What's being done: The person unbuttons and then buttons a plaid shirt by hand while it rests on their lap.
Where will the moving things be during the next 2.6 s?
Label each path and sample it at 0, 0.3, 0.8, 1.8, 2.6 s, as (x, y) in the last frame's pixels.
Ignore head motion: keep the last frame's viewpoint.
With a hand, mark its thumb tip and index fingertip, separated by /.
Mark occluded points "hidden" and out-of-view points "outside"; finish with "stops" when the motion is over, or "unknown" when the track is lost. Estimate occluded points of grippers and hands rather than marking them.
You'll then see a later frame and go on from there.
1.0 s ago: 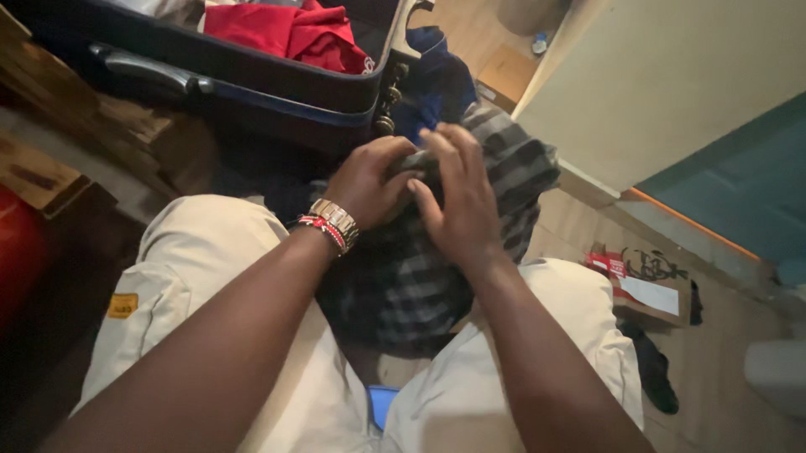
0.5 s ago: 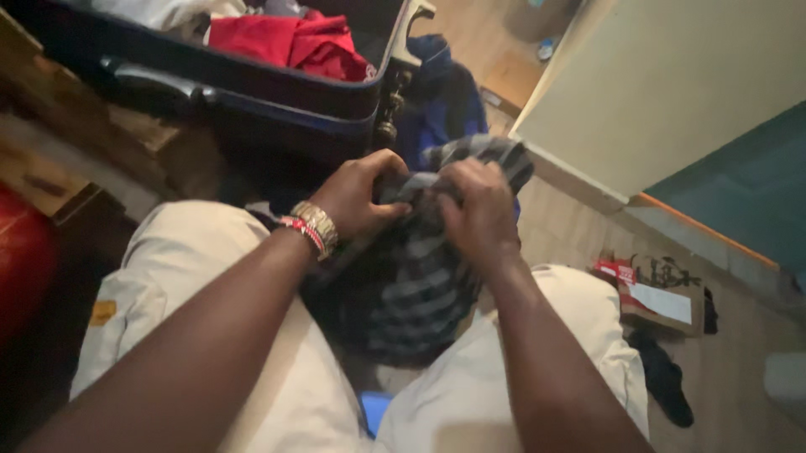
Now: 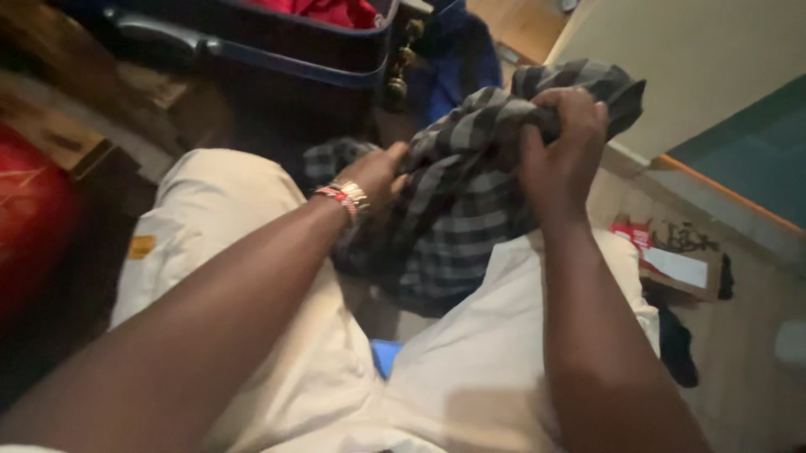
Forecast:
gray and black plaid shirt: (461, 191) (467, 197) (451, 193) (416, 153) (440, 170)
left hand: (406, 185)/(406, 165) (426, 168)/(422, 130) (372, 158)/(378, 154) (269, 42)/(273, 38) (371, 120)/(383, 69)
right hand: (525, 133)/(532, 116) (516, 132)/(522, 115) (504, 144)/(506, 120) (528, 138)/(533, 112) (524, 138)/(532, 112)

